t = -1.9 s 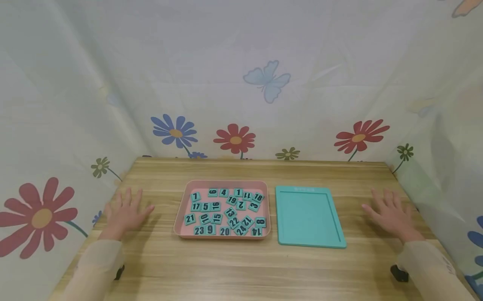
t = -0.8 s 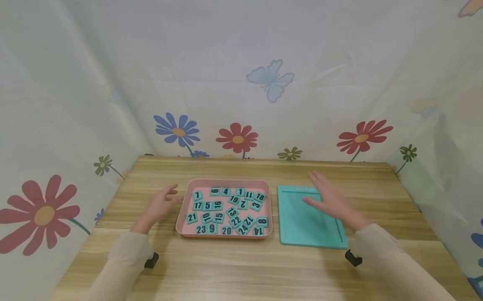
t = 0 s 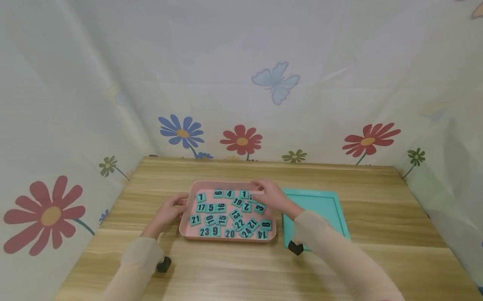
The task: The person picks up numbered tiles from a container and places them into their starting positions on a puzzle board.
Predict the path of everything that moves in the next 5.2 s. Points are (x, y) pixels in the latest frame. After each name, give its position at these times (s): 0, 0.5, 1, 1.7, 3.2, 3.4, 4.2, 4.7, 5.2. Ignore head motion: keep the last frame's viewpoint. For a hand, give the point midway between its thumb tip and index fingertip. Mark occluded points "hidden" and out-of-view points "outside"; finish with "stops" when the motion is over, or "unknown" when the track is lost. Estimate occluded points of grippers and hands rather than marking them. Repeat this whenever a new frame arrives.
teal number 1 tile: (244, 195) (244, 195) (244, 194) (245, 196) (293, 193) (293, 198) stops
right hand: (246, 187) (238, 192) (239, 192) (240, 194) (288, 192) (289, 197) (285, 195) (267, 191) (246, 200)

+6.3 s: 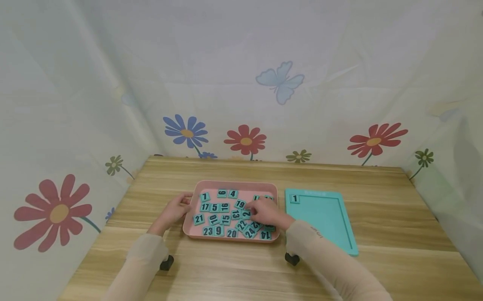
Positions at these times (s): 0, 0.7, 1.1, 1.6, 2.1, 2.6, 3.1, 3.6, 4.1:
teal number 2 tile: (246, 213) (244, 214) (243, 215) (245, 217) (247, 210) (270, 197) (294, 191) (304, 199) (304, 200)
right hand: (242, 211) (239, 213) (239, 214) (239, 215) (242, 209) (264, 195) (287, 190) (298, 197) (299, 199)

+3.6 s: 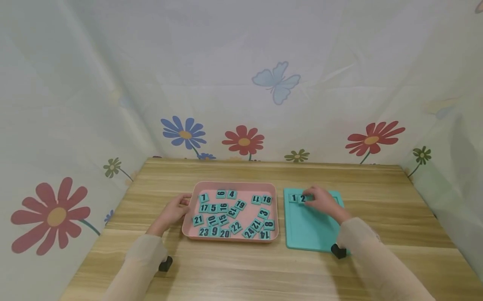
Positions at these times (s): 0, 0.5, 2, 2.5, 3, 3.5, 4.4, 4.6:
teal number 3 tile: (263, 214) (263, 214) (263, 214) (263, 214) (263, 213) (262, 213) (279, 192) (291, 191)
right hand: (297, 197) (298, 198) (270, 197) (258, 209) (257, 211) (257, 212) (274, 191) (285, 190)

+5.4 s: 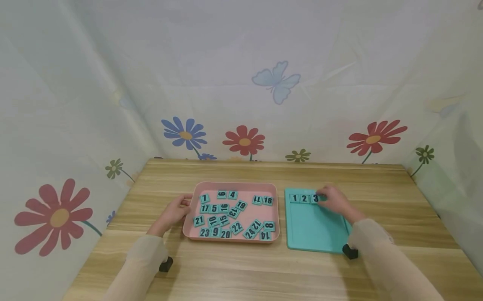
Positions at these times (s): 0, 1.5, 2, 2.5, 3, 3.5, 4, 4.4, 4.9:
teal number 4 tile: (233, 195) (233, 195) (233, 195) (233, 195) (233, 195) (233, 195) (239, 196) (246, 200) (246, 200)
right hand: (309, 196) (277, 192) (259, 198) (249, 204) (241, 203) (228, 203) (235, 200) (244, 201) (242, 200)

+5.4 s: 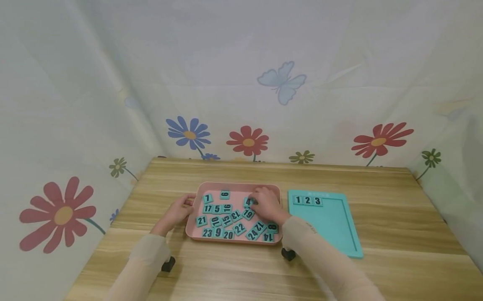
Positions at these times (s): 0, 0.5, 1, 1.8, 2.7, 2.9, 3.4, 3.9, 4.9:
teal number 4 tile: (248, 202) (260, 199) (288, 196) (325, 195) (328, 201) stops
right hand: (244, 201) (256, 197) (282, 194) (320, 193) (322, 199) (320, 197) (299, 189) (274, 189) (222, 210)

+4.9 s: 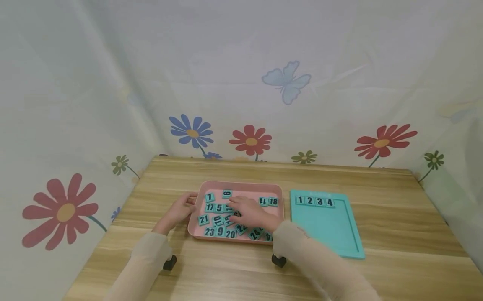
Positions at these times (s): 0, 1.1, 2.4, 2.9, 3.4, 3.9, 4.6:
teal number 5 tile: (220, 207) (233, 206) (236, 205) (241, 203) (263, 201) (296, 200) (331, 196)
right hand: (224, 209) (231, 207) (232, 203) (236, 202) (258, 200) (290, 199) (324, 194)

